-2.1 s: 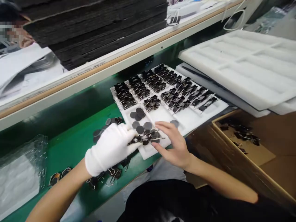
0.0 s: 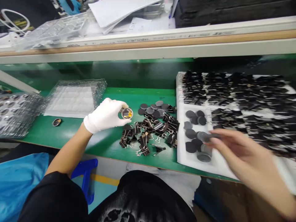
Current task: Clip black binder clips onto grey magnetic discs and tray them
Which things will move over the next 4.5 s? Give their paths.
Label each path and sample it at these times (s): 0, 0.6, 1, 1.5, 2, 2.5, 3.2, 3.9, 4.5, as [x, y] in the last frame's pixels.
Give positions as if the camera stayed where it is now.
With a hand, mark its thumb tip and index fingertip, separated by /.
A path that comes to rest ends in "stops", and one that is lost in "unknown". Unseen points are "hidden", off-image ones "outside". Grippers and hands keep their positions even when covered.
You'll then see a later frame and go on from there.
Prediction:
grey round disc: [212, 138] [175, 132] [179, 134] [199, 136] [188, 130] [195, 128] [199, 118] [210, 124] [188, 135]
round metal case with orange insert: [127, 113] [164, 127] [178, 136] [196, 137] [185, 131] [192, 130] [197, 119] hidden hidden
black binder clip: hidden hidden hidden hidden [173, 123] [180, 121] [185, 123] [205, 134] [206, 135]
black binder clip: hidden hidden hidden hidden hidden hidden hidden [171, 120] [180, 126]
left hand: [129, 120]/[127, 109] [168, 132]/[166, 122] [167, 129]/[166, 118] [171, 107]/[159, 109] [168, 117]/[153, 119] [174, 128]/[157, 124] [176, 124]/[163, 131] [169, 115]/[155, 119] [175, 132]/[156, 125]
right hand: [211, 142]/[209, 135] [178, 136]/[176, 126] [181, 134]/[179, 128] [198, 135]/[194, 130] [184, 131]/[184, 123] [193, 128]/[190, 120] [198, 117]/[197, 114] [211, 121]/[204, 122] [185, 135]/[183, 130]

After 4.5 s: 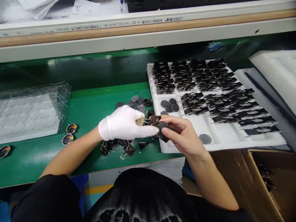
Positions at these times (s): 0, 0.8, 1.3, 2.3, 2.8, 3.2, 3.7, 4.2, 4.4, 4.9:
grey round disc: [162, 129] [173, 127] [186, 144] [192, 115] hidden hidden hidden hidden hidden hidden
black binder clip: [155, 120] [163, 129] [175, 146] hidden hidden hidden hidden hidden hidden hidden
grey round disc: [205, 139] [205, 139] [205, 139] [207, 136] [186, 137] [164, 138] [130, 140] [148, 135] [153, 134] [162, 130]
round metal case with orange insert: [68, 139] [68, 139] [68, 139] [68, 139] [68, 139] [66, 144] [120, 146] [144, 138] [149, 136] [162, 131]
left hand: [151, 128]/[132, 126] [156, 132]/[140, 136] [179, 142]/[162, 152] [193, 121]/[183, 112] [70, 115]/[68, 114] [78, 141]/[65, 137] [126, 153]/[123, 127] [147, 140]/[146, 128] [147, 143]/[145, 138] [138, 124]/[128, 125]
right hand: [160, 129]/[158, 124] [169, 130]/[168, 125] [184, 152]/[183, 153] [209, 137]/[204, 136] unknown

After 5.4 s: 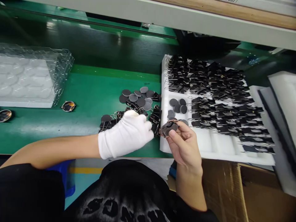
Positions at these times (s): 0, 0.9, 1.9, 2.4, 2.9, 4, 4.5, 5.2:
grey round disc: [170, 128] [163, 129] [170, 117] [191, 116] [181, 124] [165, 121] [178, 119] [166, 129]
round metal case with orange insert: [169, 129] [163, 131] [169, 119] hidden hidden hidden hidden hidden
black binder clip: hidden [156, 119] [160, 122] [184, 125] [175, 136] [159, 133] [191, 121] [178, 128]
black binder clip: hidden hidden hidden hidden [128, 123] [157, 112] [159, 123] [159, 134]
left hand: [145, 130]/[142, 135] [157, 133]/[131, 131] [153, 132]/[134, 135] [138, 135]/[130, 129] [129, 128]/[132, 126] [151, 124]/[133, 123] [149, 128]/[132, 130] [150, 139]/[132, 140]
right hand: [169, 130]/[170, 122] [159, 135]/[161, 126] [168, 118]/[170, 114] [193, 113]/[185, 113] [183, 124]/[174, 123] [161, 121]/[154, 119] [172, 123]/[172, 119] [165, 138]/[160, 131]

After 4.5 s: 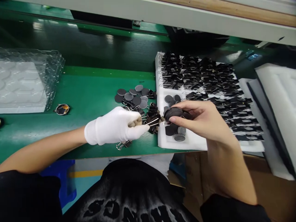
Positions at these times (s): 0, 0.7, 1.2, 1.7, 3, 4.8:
grey round disc: [173, 114] [163, 125] [160, 118] [161, 121] [205, 125] hidden
black binder clip: [186, 115] [174, 123] [172, 122] [171, 122] [213, 127] hidden
black binder clip: [155, 120] [156, 131] [153, 119] [154, 121] [199, 125] hidden
left hand: [146, 125]/[130, 129] [148, 136]/[130, 138] [152, 114]/[145, 132] [153, 126]/[149, 127] [207, 130]/[188, 123] [22, 127]/[11, 133]
right hand: [168, 119]/[168, 115] [162, 134]/[157, 128] [161, 125]/[157, 118] [162, 130]/[163, 120] [221, 132]/[215, 132] unknown

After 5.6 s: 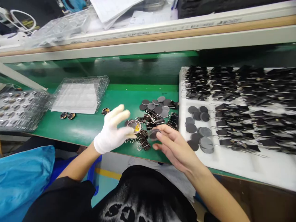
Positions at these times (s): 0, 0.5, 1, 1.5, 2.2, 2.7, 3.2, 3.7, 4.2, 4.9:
grey round disc: [154, 134] [172, 134] [181, 129] [159, 127] [170, 135] [180, 116] [202, 117] [188, 120] [172, 129] [182, 131]
round metal case with orange insert: [134, 126] [176, 134] [182, 128] [160, 122] [169, 133] [177, 115] hidden hidden hidden hidden
black binder clip: hidden hidden hidden [158, 108] [164, 126] [168, 119] [196, 124] [183, 129] [187, 130] [193, 132]
black binder clip: hidden hidden hidden hidden hidden hidden hidden hidden [164, 123] [170, 132]
left hand: [133, 132]/[128, 131] [148, 116]/[147, 107] [150, 116]/[147, 116] [155, 101]/[150, 105] [159, 132]/[142, 125] [161, 123]/[145, 123] [155, 107]/[146, 112] [152, 114]/[146, 114] [160, 119]/[144, 123] [160, 130]/[144, 128]
right hand: [156, 134]/[156, 134] [175, 131]/[175, 122] [183, 126]/[182, 126] [157, 131]/[158, 125] [166, 137]/[167, 132] [179, 113]/[179, 114] [205, 111]/[199, 113] [187, 119]/[185, 120] [167, 130]/[169, 124] [175, 135]/[175, 130]

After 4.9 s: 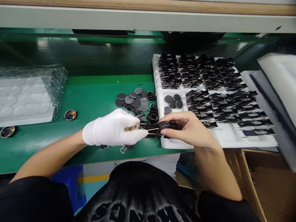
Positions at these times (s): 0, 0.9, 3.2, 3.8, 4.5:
black binder clip: [175, 126] [168, 131] hidden hidden hidden
left hand: [142, 130]/[123, 132] [149, 131]/[143, 134] [78, 123]/[69, 112] [61, 108]/[66, 105] [70, 128]/[65, 129]
right hand: [159, 132]/[158, 126] [161, 140]/[157, 120] unknown

